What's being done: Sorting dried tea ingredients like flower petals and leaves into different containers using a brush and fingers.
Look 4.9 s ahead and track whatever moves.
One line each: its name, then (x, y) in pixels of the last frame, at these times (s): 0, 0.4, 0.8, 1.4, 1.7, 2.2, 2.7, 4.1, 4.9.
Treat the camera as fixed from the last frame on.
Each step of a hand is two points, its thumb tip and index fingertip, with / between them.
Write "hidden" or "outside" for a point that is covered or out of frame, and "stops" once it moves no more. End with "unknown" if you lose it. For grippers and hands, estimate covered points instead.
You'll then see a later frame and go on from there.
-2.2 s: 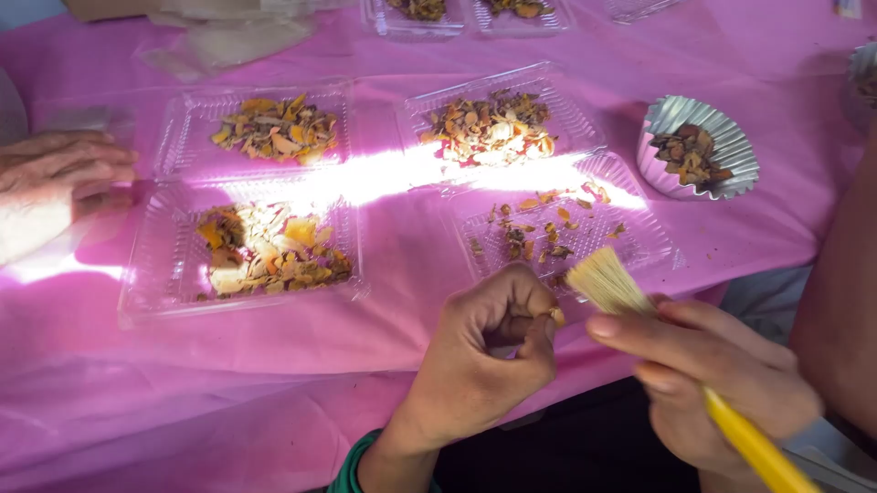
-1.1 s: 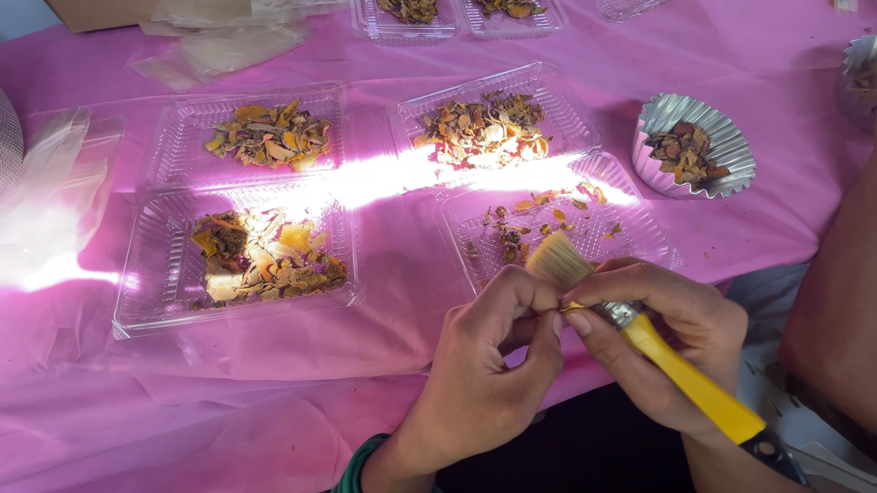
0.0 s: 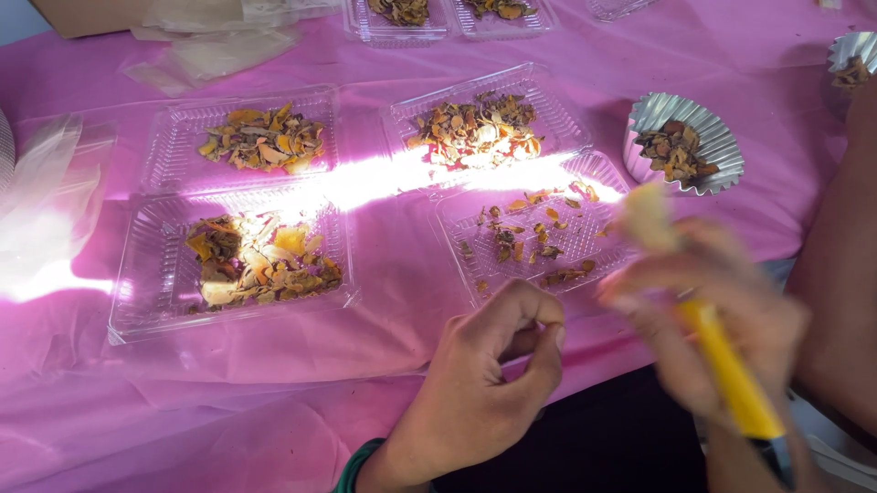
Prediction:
yellow-handled paintbrush: (703, 326) (761, 194) (597, 255) (603, 248) (595, 238) (593, 256) (620, 235) (625, 280) (627, 293)
small brown dried tea fragment: hidden hidden hidden hidden hidden (533, 262) (515, 266) (543, 292) (543, 297)
left hand: (553, 339)/(549, 349) (487, 282)/(495, 283) (490, 274)/(498, 275) (505, 280)/(510, 272) (518, 280)/(517, 275) (527, 277)/(527, 257) (518, 283)/(515, 283) (525, 298)/(523, 313) (537, 310)/(533, 318)
right hand: (611, 292)/(614, 291) (726, 141)/(694, 140) (554, 269)/(534, 239) (572, 282)/(544, 253) (584, 261)/(547, 244) (543, 280)/(535, 252) (565, 218)/(542, 208) (557, 293)/(556, 274) (568, 283)/(563, 267)

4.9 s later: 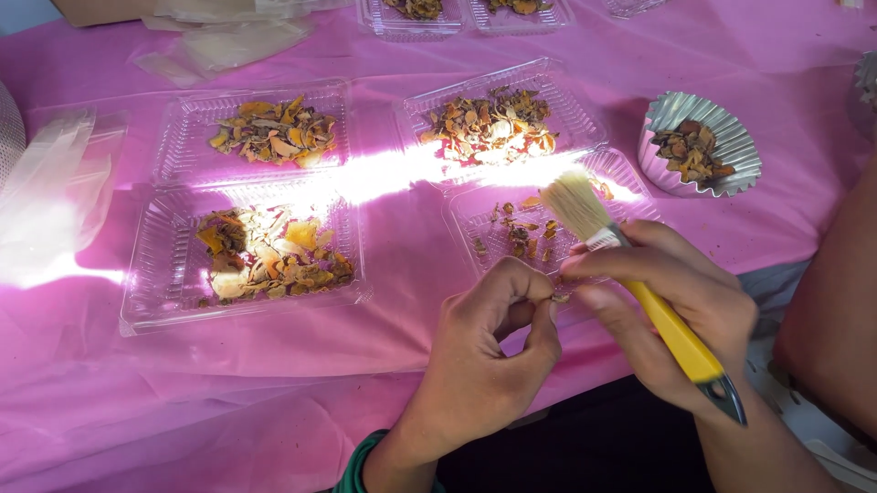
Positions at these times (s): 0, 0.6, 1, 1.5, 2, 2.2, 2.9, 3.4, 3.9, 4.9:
yellow-handled paintbrush: (644, 294) (684, 407) (695, 334) (760, 167) (605, 238) (588, 233) (618, 254) (686, 307) (677, 378) (660, 329)
small brown dried tea fragment: (558, 297) (548, 295) (596, 317) hidden hidden hidden hidden hidden hidden hidden
small orange dried tea flake: hidden hidden hidden hidden hidden (530, 248) (534, 267) (518, 279) (528, 283) (572, 311)
left hand: (552, 310)/(548, 318) (543, 307)/(542, 320) (580, 332)/(588, 334) (488, 279)/(503, 274) (489, 272)/(503, 267) (493, 270)/(506, 267) (527, 284)/(532, 284) (511, 299)/(503, 306) (526, 295)/(520, 313) (565, 324)/(570, 322)
right hand: (583, 283)/(578, 267) (627, 383)/(622, 364) (614, 319)/(621, 307) (724, 143)/(694, 133) (549, 265)/(536, 243) (548, 263)/(530, 244) (547, 276)/(542, 255) (634, 288)/(609, 233) (686, 391)/(641, 318) (581, 312)/(587, 306)

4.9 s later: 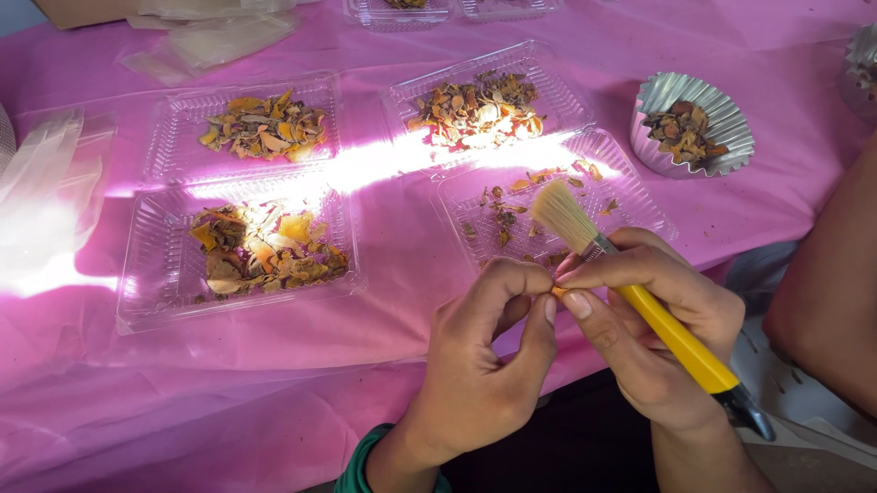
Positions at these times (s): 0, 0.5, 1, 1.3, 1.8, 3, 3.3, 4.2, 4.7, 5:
yellow-handled paintbrush: (647, 304) (690, 389) (671, 335) (754, 223) (709, 145) (634, 307) (679, 364) (641, 335) (638, 333) (686, 392)
small orange dried tea flake: (559, 290) (543, 290) (573, 311) hidden hidden hidden hidden hidden hidden hidden
golden dried tea slice: hidden hidden hidden hidden hidden (536, 269) (527, 269) (559, 310) (562, 292) (550, 296)
left hand: (552, 304)/(557, 301) (542, 308)/(535, 319) (562, 326)/(557, 334) (536, 304)/(542, 308) (479, 260)/(485, 256) (535, 285)/(537, 303) (520, 283)/(512, 314) (555, 308)/(553, 328) (553, 309)/(561, 328) (538, 317)/(555, 329)
right hand: (568, 291)/(575, 285) (631, 363)/(637, 350) (612, 334)/(599, 283) (696, 198)/(690, 194) (646, 120)/(640, 124) (552, 277)/(562, 269) (616, 325)/(613, 292) (572, 310)/(563, 287) (569, 304)/(563, 259) (641, 389)/(625, 333)

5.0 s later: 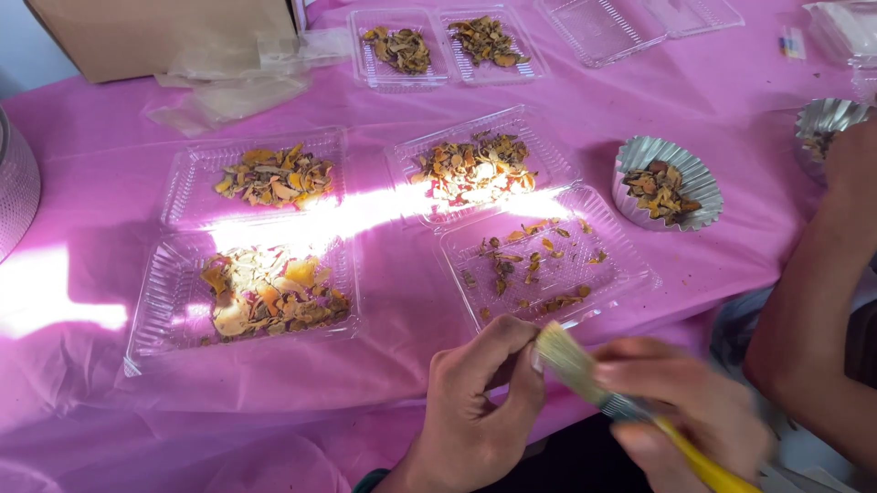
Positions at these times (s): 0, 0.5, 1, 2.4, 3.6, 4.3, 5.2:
yellow-handled paintbrush: (667, 431) (667, 396) (746, 185) (544, 279) (626, 402) (625, 391) (721, 446)
golden dried tea slice: (540, 338) (573, 369) hidden hidden hidden hidden hidden
small dark dried tea fragment: hidden hidden hidden hidden (509, 314) (557, 343) (566, 361)
left hand: (529, 358)/(545, 370) (568, 384)/(567, 390) (500, 318)/(506, 309) (496, 301)/(503, 305) (511, 328)/(503, 353) (554, 359)/(545, 371) (552, 383)/(548, 392)
right hand: (626, 428)/(610, 374) (631, 382)/(588, 349) (684, 163)/(719, 192) (514, 275)/(505, 279) (562, 374)/(579, 341) (570, 351)/(570, 338) (681, 387)/(662, 324)

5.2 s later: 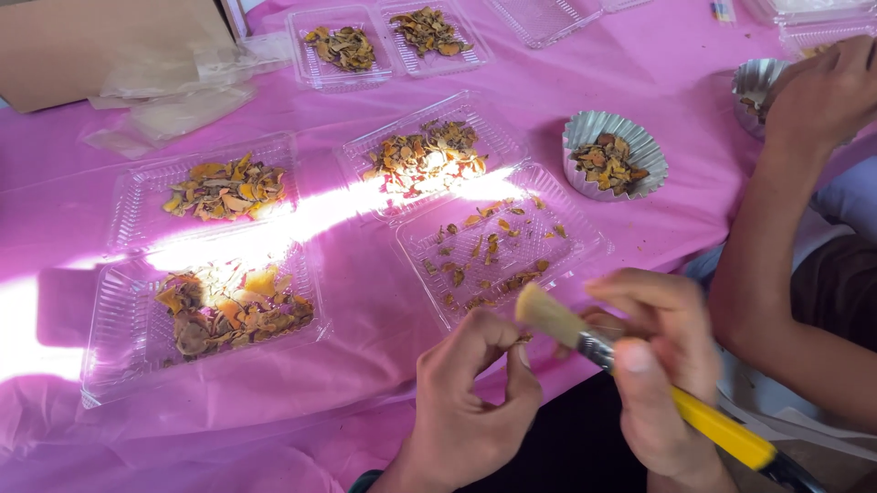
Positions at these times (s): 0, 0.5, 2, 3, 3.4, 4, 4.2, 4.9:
yellow-handled paintbrush: (671, 397) (659, 423) (658, 433) (736, 445) (689, 449) (678, 453) (684, 454) (717, 451)
left hand: (514, 360)/(508, 368) (504, 354)/(504, 368) (643, 457)/(633, 392) (612, 446)/(584, 449) (643, 470)/(651, 386) (671, 473)/(664, 450) (675, 475)/(673, 448) (665, 468)/(618, 466)
right hand: (629, 346)/(612, 289) (668, 433)/(583, 362) (640, 426)/(569, 345) (794, 421)/(687, 435) (741, 453)/(631, 428) (741, 453)/(623, 414) (772, 457)/(634, 418) (817, 461)/(697, 417)

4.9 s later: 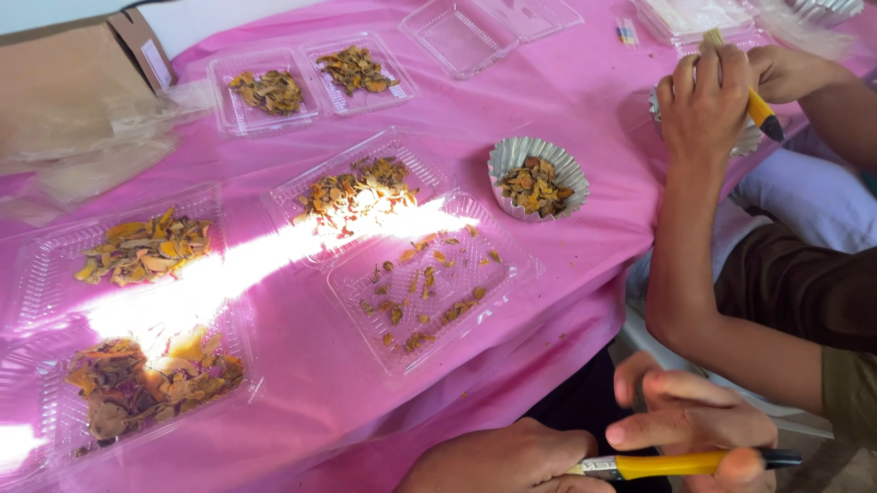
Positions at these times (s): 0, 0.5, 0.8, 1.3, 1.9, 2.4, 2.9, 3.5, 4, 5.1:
yellow-handled paintbrush: (651, 466) (622, 488) (632, 479) (609, 450) (565, 317) (409, 274) (456, 263) (471, 289) (543, 381) (422, 282)
left hand: (608, 488)/(570, 489) outside outside/(548, 488) (579, 475)/(561, 449) (475, 425)/(455, 428) (403, 379)/(400, 374) (401, 332)/(410, 327) (420, 324)/(415, 342) (421, 331)/(412, 347) (367, 311)/(378, 312)
right hand: (736, 466)/(632, 432) (614, 490)/(548, 466) outside/(560, 476) (620, 456)/(578, 414) (553, 328)/(518, 332) (434, 310)/(391, 324) (420, 306)/(415, 284) (431, 321)/(424, 290) (535, 372)/(509, 357) (406, 332)/(400, 327)

